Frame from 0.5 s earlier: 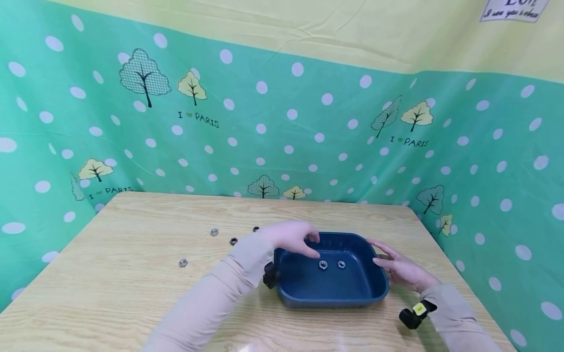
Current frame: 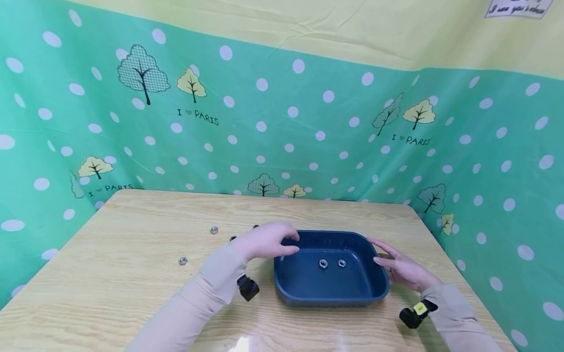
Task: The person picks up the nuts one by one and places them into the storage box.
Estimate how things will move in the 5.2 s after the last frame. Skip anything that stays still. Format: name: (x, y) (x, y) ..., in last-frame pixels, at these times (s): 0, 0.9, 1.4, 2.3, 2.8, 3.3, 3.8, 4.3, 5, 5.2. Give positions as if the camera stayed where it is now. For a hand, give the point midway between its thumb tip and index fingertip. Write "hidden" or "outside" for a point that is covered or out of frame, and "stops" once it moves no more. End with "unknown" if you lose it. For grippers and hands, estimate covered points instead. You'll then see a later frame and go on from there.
left hand: (296, 248) (247, 252) (207, 253) (164, 256) (171, 261) (169, 267) (173, 268) (178, 267) stops

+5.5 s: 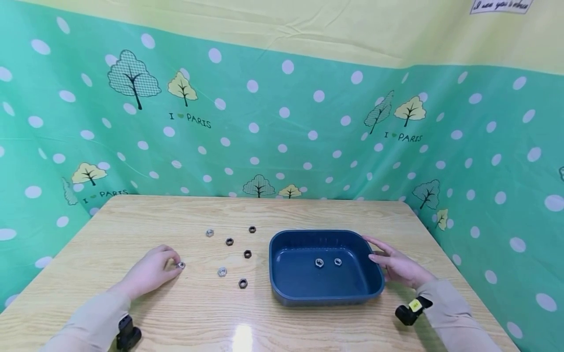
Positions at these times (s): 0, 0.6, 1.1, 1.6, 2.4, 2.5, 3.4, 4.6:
silver hex nut: (181, 265) (182, 265) (182, 266) (181, 262) (184, 256) (184, 256) (199, 247) (233, 232)
left hand: (175, 272) (177, 272) (175, 273) (174, 269) (177, 264) (178, 264) (192, 253) (227, 238)

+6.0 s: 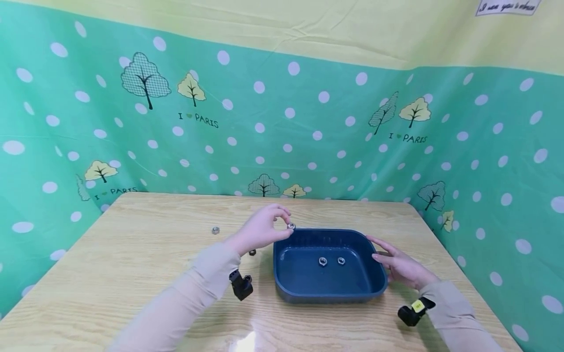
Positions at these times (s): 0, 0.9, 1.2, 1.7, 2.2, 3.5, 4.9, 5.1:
silver hex nut: (291, 226) (327, 221) (332, 221) (340, 234) (342, 235) (347, 265) (339, 276) (339, 276)
left hand: (287, 231) (323, 224) (330, 225) (338, 239) (340, 239) (344, 269) (335, 281) (337, 280)

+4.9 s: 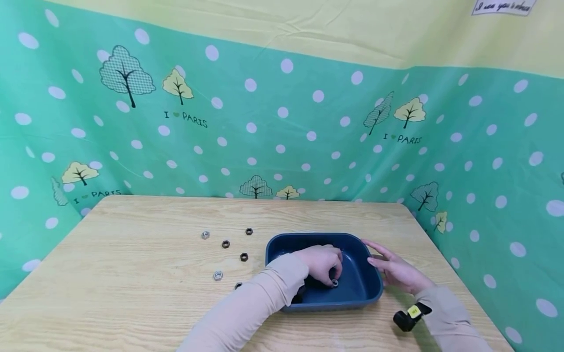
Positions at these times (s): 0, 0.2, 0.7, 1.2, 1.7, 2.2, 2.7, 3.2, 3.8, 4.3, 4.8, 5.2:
left hand: (331, 286) (333, 286) (339, 279) (345, 266) (342, 263) (331, 257) (314, 257) (296, 252) (265, 249) (236, 257) (213, 262) (209, 269)

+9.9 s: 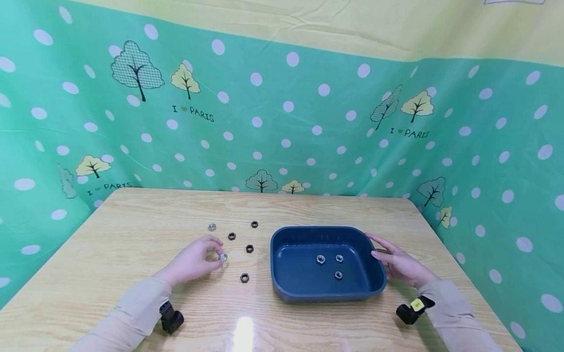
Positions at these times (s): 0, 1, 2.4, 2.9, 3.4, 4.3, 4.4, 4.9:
silver hex nut: (222, 257) (227, 252) (260, 240) (273, 240) (291, 235) (326, 231) (328, 232) (333, 232)
left hand: (217, 263) (221, 258) (254, 245) (269, 245) (288, 240) (323, 236) (325, 235) (331, 236)

